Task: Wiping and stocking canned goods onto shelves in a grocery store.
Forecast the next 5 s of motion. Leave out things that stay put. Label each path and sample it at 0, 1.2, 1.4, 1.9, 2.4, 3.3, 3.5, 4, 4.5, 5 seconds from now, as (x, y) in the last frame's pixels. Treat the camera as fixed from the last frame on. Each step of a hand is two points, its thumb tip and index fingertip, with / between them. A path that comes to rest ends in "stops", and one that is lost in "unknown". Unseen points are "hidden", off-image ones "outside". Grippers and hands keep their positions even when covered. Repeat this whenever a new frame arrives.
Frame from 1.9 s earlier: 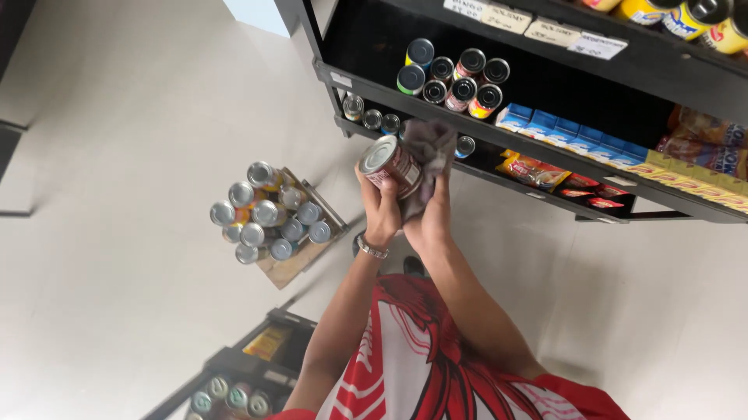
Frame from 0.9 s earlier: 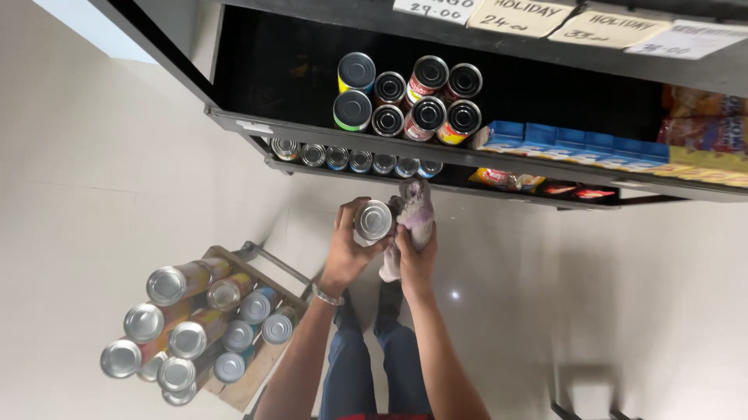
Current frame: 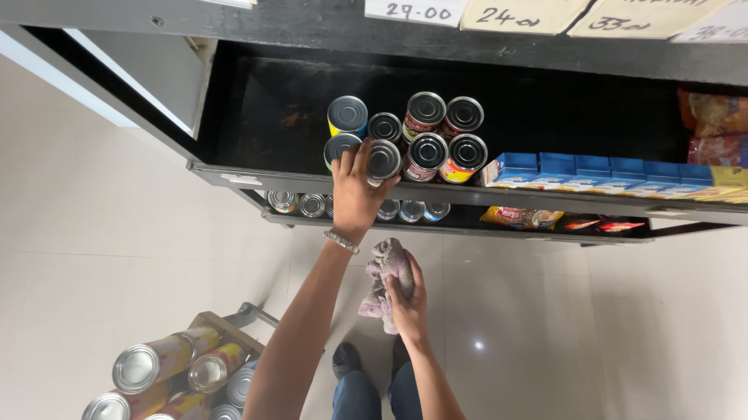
purple-gray cleaning cloth: (388, 280) (311, 356) (296, 361) (293, 364) outside outside hidden outside outside outside
short maroon-label can: (381, 161) hidden hidden hidden (427, 134) stops
left hand: (396, 179)/(369, 139) (284, 418)/(265, 414) (247, 416)/outside (235, 372)/(175, 394) outside unknown
right hand: (389, 276)/(404, 253) (316, 348)/(312, 321) (303, 357)/(295, 329) (303, 355)/(292, 325) outside/(257, 392) outside unknown

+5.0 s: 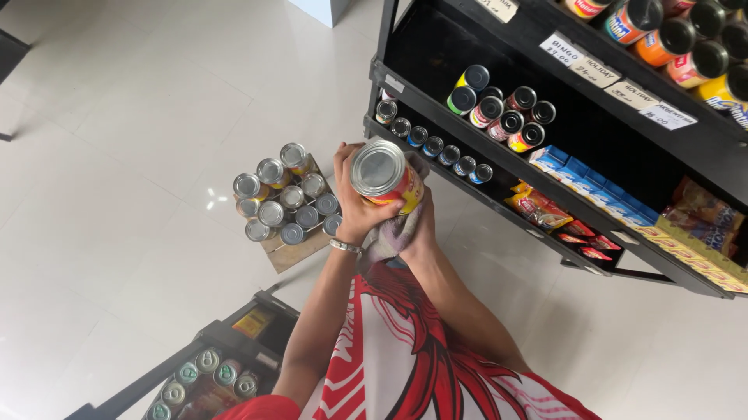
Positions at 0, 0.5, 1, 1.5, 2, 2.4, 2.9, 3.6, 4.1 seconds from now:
purple-gray cleaning cloth: (395, 231) (451, 175) (440, 178) (424, 152) (420, 119) (461, 57) (477, 25) (475, 32) (472, 35)
red and yellow Alaska milk can: (386, 177) (412, 149) (410, 137) (415, 123) (409, 97) (420, 60) (432, 45) (438, 55) (441, 48)
left hand: (407, 203)/(374, 152) (424, 169)/(400, 139) (413, 162)/(401, 133) (418, 144)/(407, 110) (415, 111)/(402, 80) (428, 71)/(416, 44) (436, 55)/(423, 22) (440, 58)/(435, 37) (441, 53)/(434, 27)
right hand: (416, 176)/(391, 167) (424, 188)/(457, 163) (452, 172)/(462, 156) (415, 148)/(433, 121) (413, 119)/(429, 88) (444, 68)/(440, 49) (453, 45)/(455, 40) stops

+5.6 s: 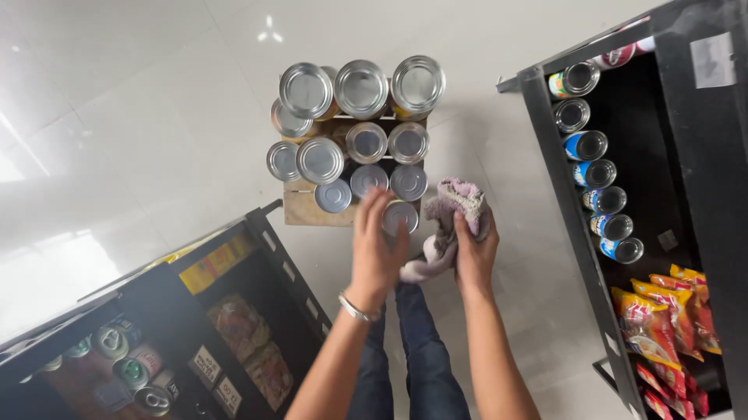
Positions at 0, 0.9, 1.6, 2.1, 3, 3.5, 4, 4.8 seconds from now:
purple-gray cleaning cloth: (451, 219) (418, 237) (395, 265) (420, 379) hidden outside outside outside
red and yellow Alaska milk can: (307, 91) (321, 83) (278, 213) (356, 310) hidden hidden hidden hidden
left hand: (401, 221)/(390, 194) (344, 119)/(301, 53) (277, 234)/(198, 178) (390, 331)/(333, 260) unknown
right hand: (458, 212)/(466, 195) (439, 229)/(437, 212) (423, 259)/(414, 236) (415, 399)/(434, 369) unknown

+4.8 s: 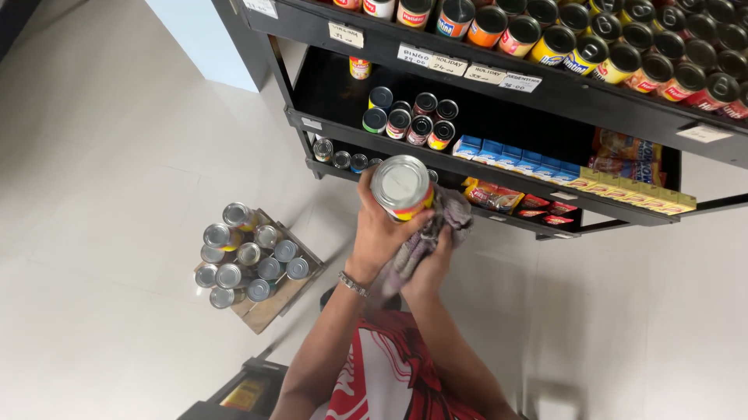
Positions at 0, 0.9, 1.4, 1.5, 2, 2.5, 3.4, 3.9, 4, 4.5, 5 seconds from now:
purple-gray cleaning cloth: (435, 228) (426, 256) (383, 194) (374, 199) (357, 205) (366, 177) (378, 105) (375, 109) (374, 107) (379, 93) (313, 166)
red and yellow Alaska milk can: (403, 189) (435, 204) (340, 184) (328, 183) (338, 166) (342, 136) (340, 86) (345, 86) (345, 86) (344, 89) (330, 86)
left hand: (435, 217)/(378, 166) (446, 229)/(401, 173) (364, 202)/(334, 176) (348, 202)/(318, 174) (349, 184)/(329, 156) (357, 145)/(337, 122) (351, 83)/(323, 63) (356, 83)/(331, 65) (354, 84)/(331, 66) (353, 90)/(331, 68) (319, 173)/(322, 161)
right hand: (449, 227)/(440, 210) (449, 198)/(441, 182) (380, 199)/(390, 184) (368, 201)/(378, 183) (343, 195)/(355, 160) (351, 153)/(358, 126) (357, 90)/(359, 80) (355, 94)/(356, 86) (356, 91)/(357, 84) (355, 92)/(353, 79) (309, 173)/(317, 141)

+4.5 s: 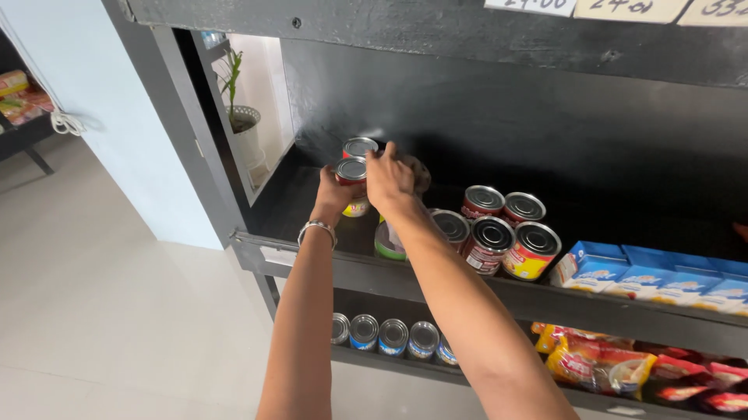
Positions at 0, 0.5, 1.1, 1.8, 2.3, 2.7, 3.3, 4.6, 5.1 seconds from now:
purple-gray cleaning cloth: (416, 177) (292, 298) outside outside outside outside hidden hidden hidden
red and yellow Alaska milk can: (353, 184) (330, 171) stops
left hand: (367, 188)/(333, 162) (303, 320)/(313, 292) outside outside outside unknown
right hand: (376, 176)/(373, 158) (276, 310)/(308, 220) outside outside outside outside unknown

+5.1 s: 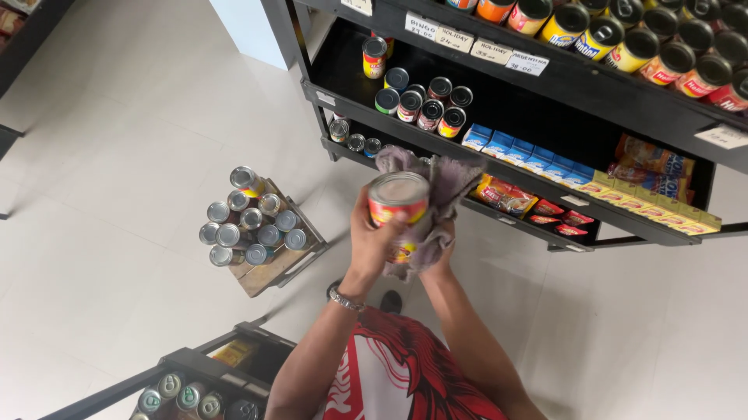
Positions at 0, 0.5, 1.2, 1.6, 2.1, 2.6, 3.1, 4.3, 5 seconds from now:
purple-gray cleaning cloth: (442, 192) (447, 205) (377, 200) (363, 191) (363, 175) (369, 128) (406, 87) (398, 105) (393, 112)
red and yellow Alaska milk can: (400, 212) (415, 186) (341, 175) (338, 161) (357, 141) (356, 87) (364, 56) (368, 81) (359, 77)
left hand: (413, 217)/(393, 183) (434, 205)/(384, 160) (340, 183)/(326, 172) (345, 172)/(332, 153) (365, 150)/(347, 131) (369, 103)/(346, 76) (374, 61)/(351, 34) (370, 87)/(362, 65) (364, 89)/(342, 62)
right hand: (441, 212)/(425, 184) (440, 222)/(426, 197) (393, 179)/(370, 174) (368, 177)/(369, 176) (356, 163)/(371, 138) (379, 112)/(379, 93) (392, 50)/(401, 46) (381, 86)/(384, 73) (382, 85)/(376, 67)

